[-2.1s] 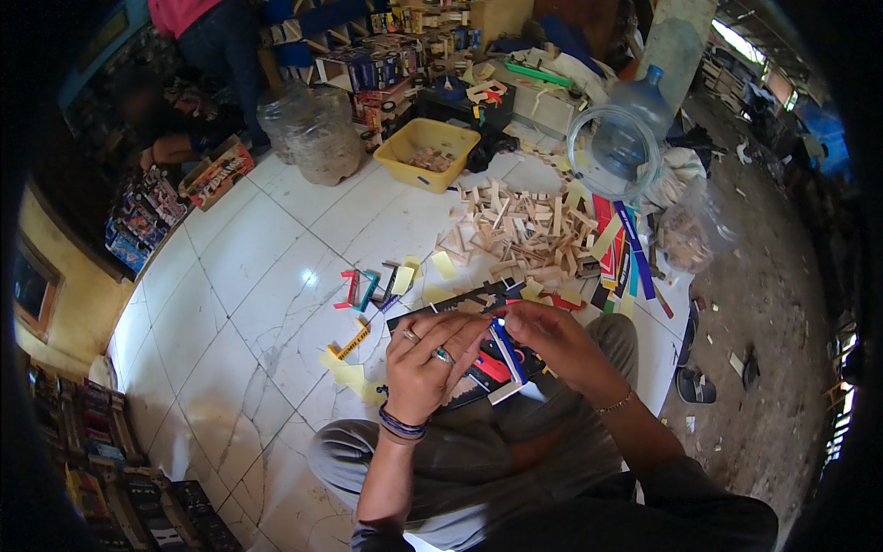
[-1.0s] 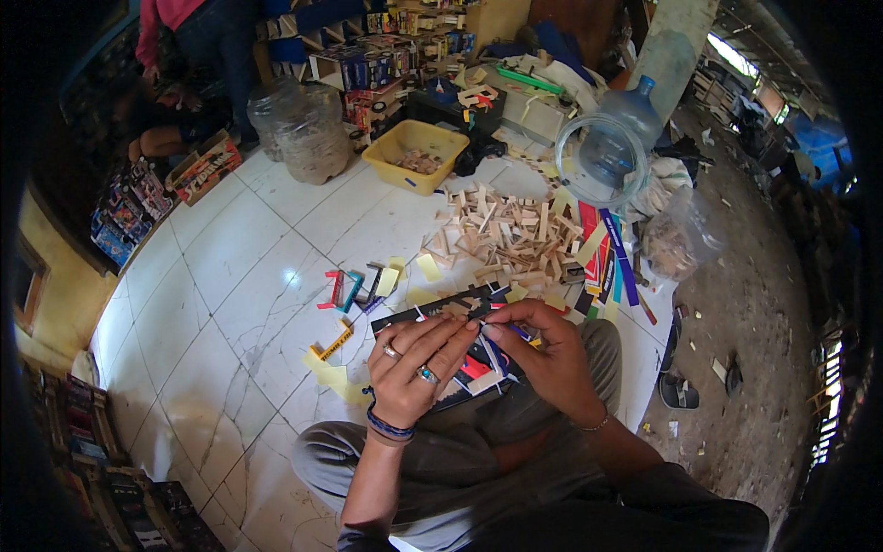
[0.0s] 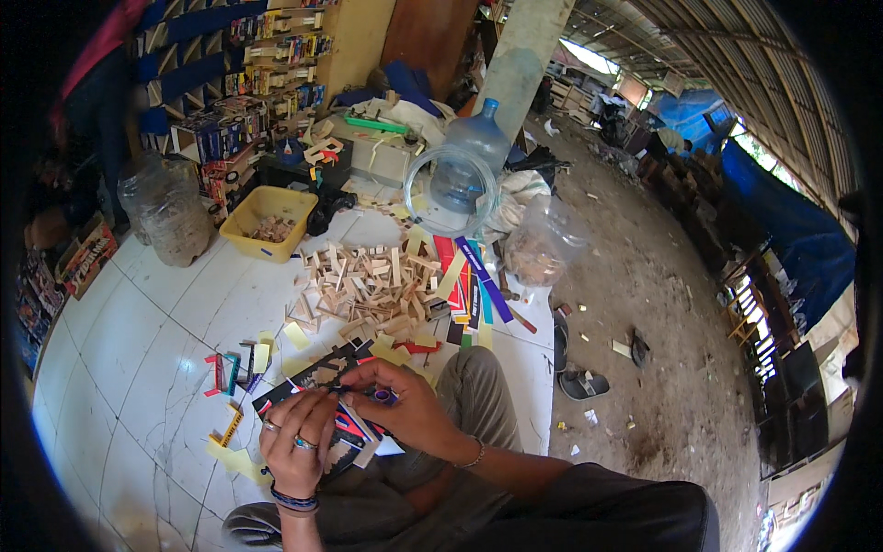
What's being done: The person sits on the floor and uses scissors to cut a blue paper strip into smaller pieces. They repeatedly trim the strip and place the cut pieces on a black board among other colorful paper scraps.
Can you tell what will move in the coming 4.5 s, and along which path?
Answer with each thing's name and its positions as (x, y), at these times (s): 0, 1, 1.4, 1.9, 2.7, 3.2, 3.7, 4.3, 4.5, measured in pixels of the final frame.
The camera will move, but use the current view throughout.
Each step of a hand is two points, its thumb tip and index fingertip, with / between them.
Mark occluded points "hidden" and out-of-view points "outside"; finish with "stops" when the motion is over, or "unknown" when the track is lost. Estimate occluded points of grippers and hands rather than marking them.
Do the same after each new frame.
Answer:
blue BISMILLAH paper strip on a small wooden frame: (356, 420) (321, 428) (313, 439) (327, 445) (334, 446) (322, 451) (307, 447) (323, 450) (323, 450)
black-handled scissors: hidden (367, 405) (376, 395) (392, 379) (357, 384) (376, 420) (345, 445) stops
left hand: (331, 413)/(330, 400) (295, 401)/(278, 387) (280, 412)/(268, 398) (299, 427)/(273, 418) (321, 438)/(312, 436) (311, 456)/(295, 454) (309, 448)/(262, 439) (304, 444)/(267, 435) (304, 442)/(266, 434)
right hand: (348, 400)/(345, 378) (393, 413)/(393, 394) (383, 412)/(394, 400) (387, 398)/(378, 396) (339, 428)/(342, 385) (359, 457)/(358, 412) (386, 479)/(379, 438) (377, 473)/(382, 436) (379, 471)/(386, 438)

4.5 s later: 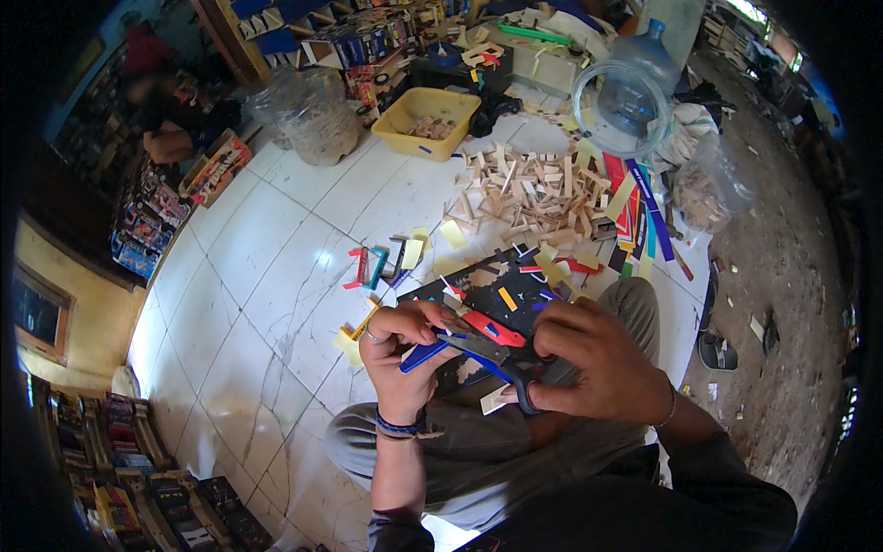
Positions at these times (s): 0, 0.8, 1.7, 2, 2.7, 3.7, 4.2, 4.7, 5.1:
blue BISMILLAH paper strip on a small wooden frame: (479, 362) (487, 351) (481, 363) (506, 337) (512, 344) (524, 329) (525, 314) (526, 318) (518, 332)
black-handled scissors: (497, 357) (527, 319) hidden hidden hidden hidden hidden hidden hidden
left hand: (460, 349)/(416, 335) (461, 340)/(424, 325) (448, 330)/(434, 310) (473, 335)/(465, 307) (486, 353)/(431, 257) (503, 328)/(480, 295) (512, 335)/(498, 305) (516, 326)/(508, 292) (509, 318)/(502, 281)
right hand: (531, 395)/(550, 359) (534, 368)/(557, 326) (506, 318)/(501, 318) (502, 357)/(490, 355) (511, 363)/(515, 343) (539, 323)/(540, 297) (540, 304)/(533, 292) (536, 300)/(530, 293) (539, 292)/(532, 286)

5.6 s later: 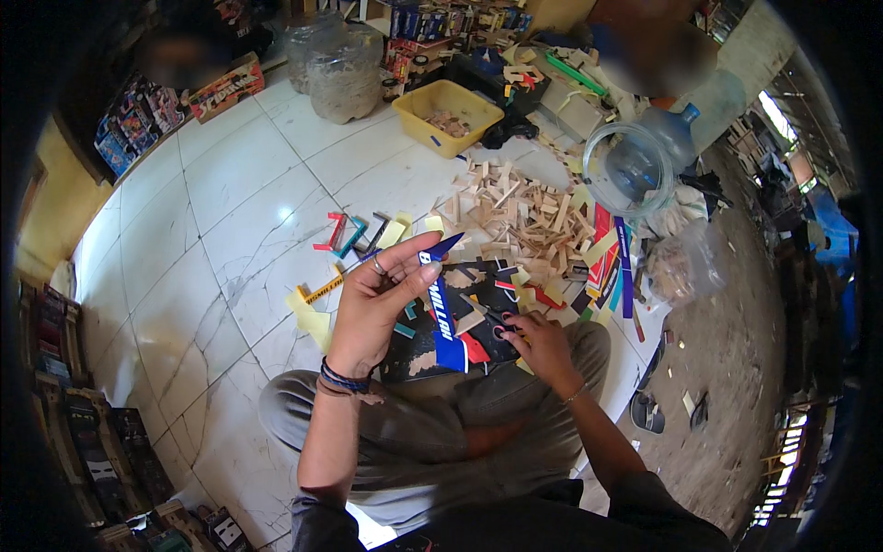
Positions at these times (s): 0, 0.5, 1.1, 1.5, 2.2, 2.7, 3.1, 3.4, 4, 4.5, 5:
blue BISMILLAH paper strip on a small wooden frame: (441, 312) (472, 354) (497, 337) (497, 333) (488, 316) (482, 306) (478, 293) (472, 296) (463, 287) (477, 238) (459, 247)
left hand: (432, 273)/(434, 238) (457, 298)/(477, 270) (483, 348)/(498, 324) (481, 353)/(498, 330) (480, 338)/(486, 292) (477, 328)/(473, 288) (474, 312)/(436, 242) (462, 302)/(428, 242) (445, 280)/(442, 241) (444, 292)/(431, 271) (464, 330)/(453, 320)
right hand: (508, 338)/(511, 321) (519, 304)/(525, 270) (516, 332)/(510, 294) (541, 309)/(514, 285) (504, 322)/(507, 325) (493, 309)/(502, 313) (504, 298)/(505, 289) (488, 321)/(494, 298) (494, 309)/(486, 290) (496, 306)/(507, 274) (488, 310)/(487, 283)

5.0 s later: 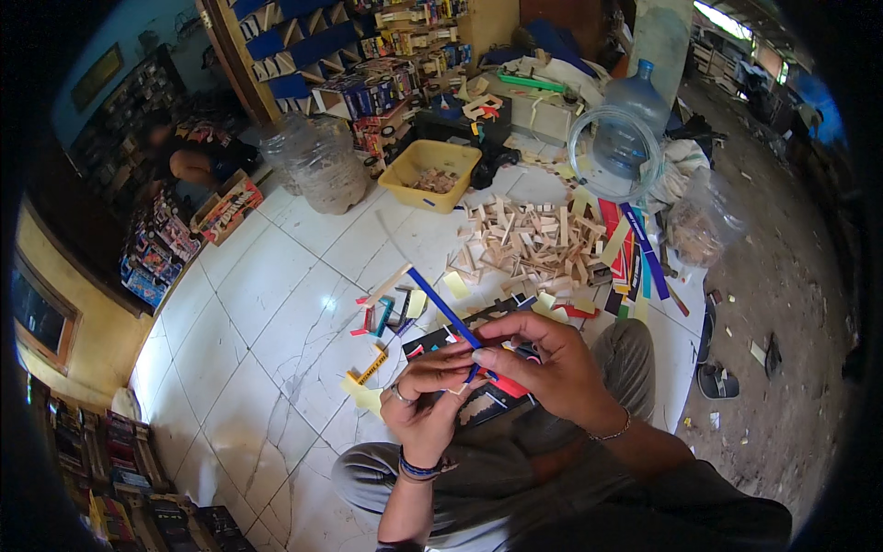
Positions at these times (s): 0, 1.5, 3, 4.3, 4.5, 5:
blue BISMILLAH paper strip on a small wooden frame: (447, 312) (417, 292) (459, 366) (490, 384) stops
black-handled scissors: hidden (506, 358) (634, 315) (553, 374) (554, 372) (563, 372)
left hand: (475, 379)/(460, 375) (390, 336)/(392, 325) (415, 351)/(421, 311) (463, 386)/(465, 333) (465, 385)/(467, 333) (479, 381)/(488, 345)
right hand: (486, 358)/(483, 333) (513, 387)/(517, 366) (634, 357)/(628, 347) (586, 402)/(599, 367) (590, 399)/(603, 365) (598, 398)/(623, 362)

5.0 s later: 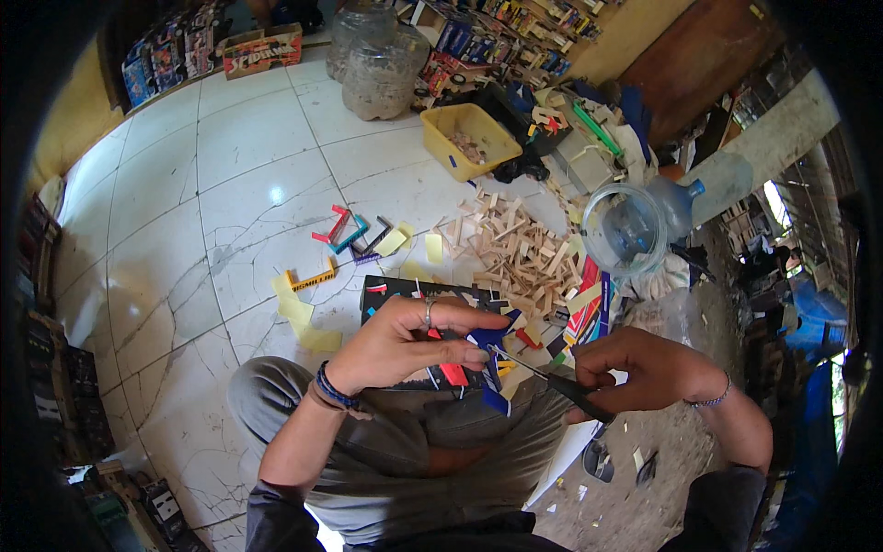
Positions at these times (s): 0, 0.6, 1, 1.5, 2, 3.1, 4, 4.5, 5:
blue BISMILLAH paper strip on a small wooden frame: (491, 364) (490, 369) (494, 363) (481, 394) (474, 401) (480, 344) (411, 317) (434, 296) (454, 286)
black-handled scissors: (557, 384) (555, 391) (604, 312) (500, 301) (499, 308) (535, 297) (520, 294) (516, 300) (539, 302)
left hand: (476, 355)/(502, 325) (466, 352)/(488, 310) (469, 358)/(487, 320) (466, 344)/(470, 303) (470, 338)/(474, 305) (484, 329)/(493, 296) (472, 316)/(480, 312) (474, 334)/(487, 326) (483, 332)/(504, 330)
right hand: (579, 421)/(611, 399) (578, 423)/(596, 412) (574, 356)/(587, 295) (523, 336)/(539, 282) (516, 343)/(542, 294) (517, 304)/(550, 286) (497, 307)/(518, 282) (504, 313)/(514, 284) (518, 313)/(527, 290)

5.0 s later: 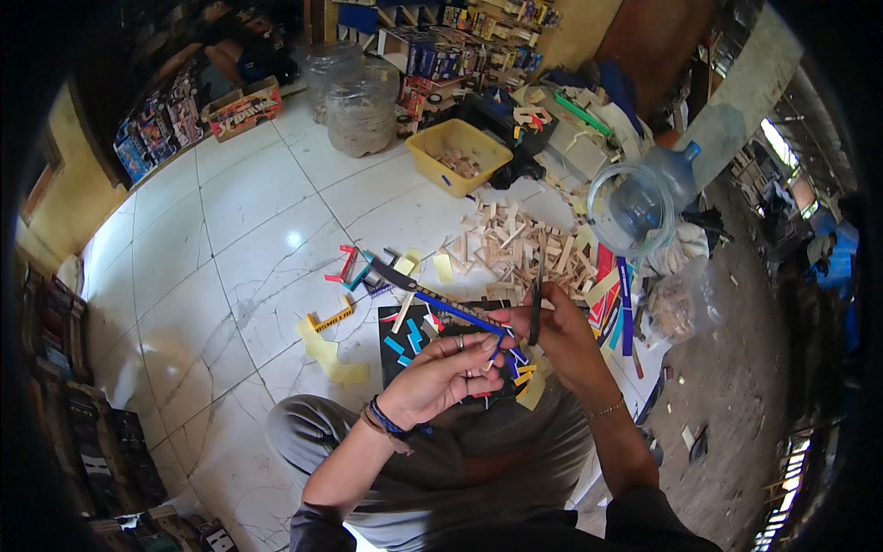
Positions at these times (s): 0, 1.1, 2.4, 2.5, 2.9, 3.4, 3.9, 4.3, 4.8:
blue BISMILLAH paper strip on a small wooden frame: (450, 306) (442, 316) (408, 345) stops
black-handled scissors: (535, 306) (553, 316) (503, 360) (501, 358) (499, 356) (494, 353) stops
left hand: (483, 346)/(506, 339) (484, 336)/(502, 325) (455, 320)/(461, 308) stops
right hand: (515, 321)/(522, 297) (526, 333)/(549, 302) (509, 388)/(533, 376) (507, 388)/(531, 376) (505, 384)/(533, 372) (503, 381)/(529, 367) (502, 380)/(529, 365) stops

